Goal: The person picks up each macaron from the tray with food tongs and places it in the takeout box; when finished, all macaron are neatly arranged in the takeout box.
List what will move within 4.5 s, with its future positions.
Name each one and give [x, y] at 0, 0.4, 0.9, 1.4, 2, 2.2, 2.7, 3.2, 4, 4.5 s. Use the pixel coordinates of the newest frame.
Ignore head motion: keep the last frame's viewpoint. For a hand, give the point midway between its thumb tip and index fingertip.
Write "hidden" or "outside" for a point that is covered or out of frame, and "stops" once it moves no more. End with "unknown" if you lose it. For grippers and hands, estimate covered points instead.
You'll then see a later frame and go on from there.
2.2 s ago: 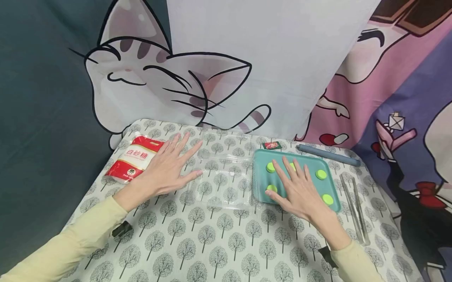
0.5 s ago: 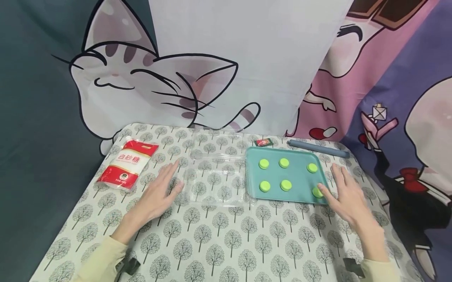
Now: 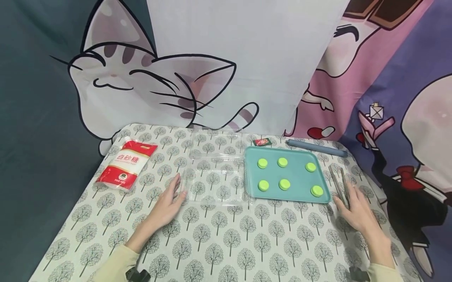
metal food tongs: [342, 190] [342, 190] [345, 194] [347, 198] [346, 208] [339, 211] [334, 216] [334, 216] [318, 198] [288, 185]
green macaron: [317, 190] [317, 190] [317, 190] [317, 190] [317, 190] [317, 190] [317, 190] [317, 191] [297, 171] [264, 161]
right hand: [344, 189] [349, 198] [353, 202] [354, 201] [352, 214] [346, 220] [342, 225] [341, 226] [327, 207] [296, 191]

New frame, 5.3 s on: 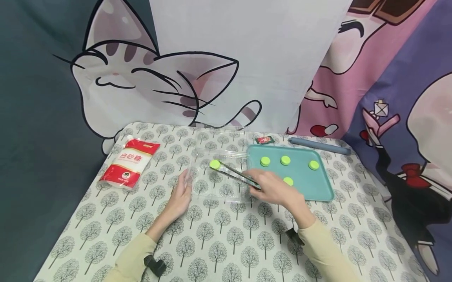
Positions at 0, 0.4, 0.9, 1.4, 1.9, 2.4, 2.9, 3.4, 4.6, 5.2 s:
metal food tongs: [238, 176] [230, 176] [226, 175] [235, 175] [258, 176] [279, 179] [298, 190] [307, 199] [308, 202] [300, 188]
green macaron: [215, 164] [206, 168] stops
green macaron: [288, 182] [288, 182] [288, 182] [288, 182] [288, 182] [288, 182] [288, 182] [288, 182] [288, 181] [277, 166]
right hand: [245, 181] [234, 180] [231, 179] [243, 180] [264, 182] [287, 187] [305, 198] [313, 207] [314, 210] [306, 197]

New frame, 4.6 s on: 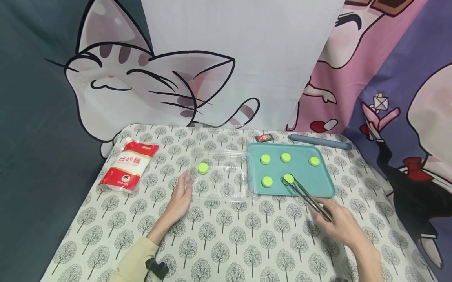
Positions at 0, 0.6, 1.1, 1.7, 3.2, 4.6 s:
metal food tongs: [309, 200] [300, 186] [274, 178] [247, 177] [271, 173] [292, 196]
green macaron: [288, 179] [276, 164] [249, 159] [225, 167] [222, 169] [222, 169]
right hand: [315, 207] [307, 195] [281, 185] [254, 183] [280, 181] [301, 204]

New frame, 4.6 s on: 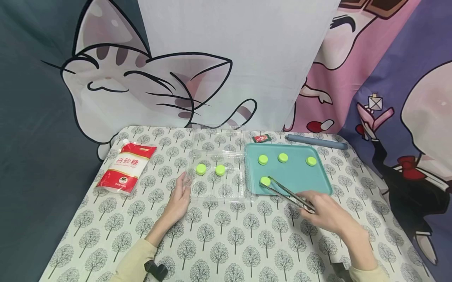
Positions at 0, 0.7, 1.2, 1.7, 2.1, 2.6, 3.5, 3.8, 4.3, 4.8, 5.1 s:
metal food tongs: [290, 196] [293, 189] [277, 177] [260, 173] [255, 174] [257, 174] [293, 165] [311, 165] [321, 171] [325, 176] [324, 176]
green macaron: [265, 182] [268, 171] [251, 162] [237, 165] [236, 169] stops
right hand: [298, 204] [301, 197] [286, 183] [268, 178] [265, 181] [266, 181] [302, 172] [316, 172] [330, 179] [332, 184] [332, 184]

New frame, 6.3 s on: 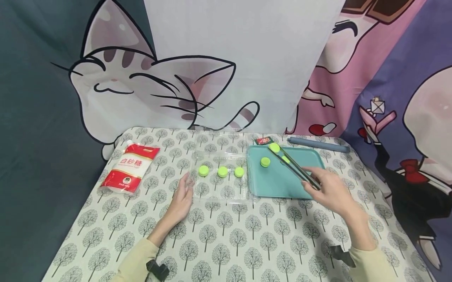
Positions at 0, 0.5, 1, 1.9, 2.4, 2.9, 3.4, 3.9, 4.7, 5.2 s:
metal food tongs: [297, 168] [264, 169] [237, 179] [226, 190] [241, 181] [267, 169] [289, 163] [303, 170] stops
green macaron: [274, 148] [240, 153] [210, 172] [202, 187] stops
right hand: [302, 176] [270, 177] [244, 185] [235, 195] [250, 187] [275, 177] [299, 174] [310, 178] stops

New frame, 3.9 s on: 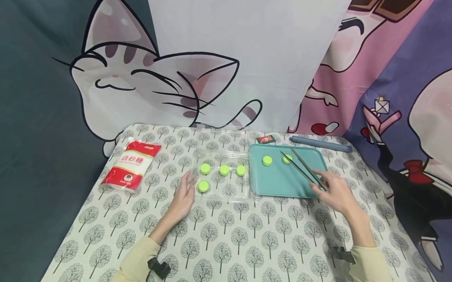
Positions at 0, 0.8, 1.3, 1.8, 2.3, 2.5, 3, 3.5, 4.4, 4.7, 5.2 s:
metal food tongs: [306, 170] [305, 175] [305, 173] [299, 170] [281, 177] [274, 180] [256, 191] [249, 192] [276, 176] [290, 171] [290, 173]
green macaron: [287, 159] [288, 159] [287, 155] [277, 149] [256, 157] [247, 162] [229, 178] [224, 185] stops
right hand: [313, 178] [312, 182] [312, 181] [306, 179] [289, 185] [282, 188] [265, 198] [258, 199] [284, 186] [297, 180] [297, 181]

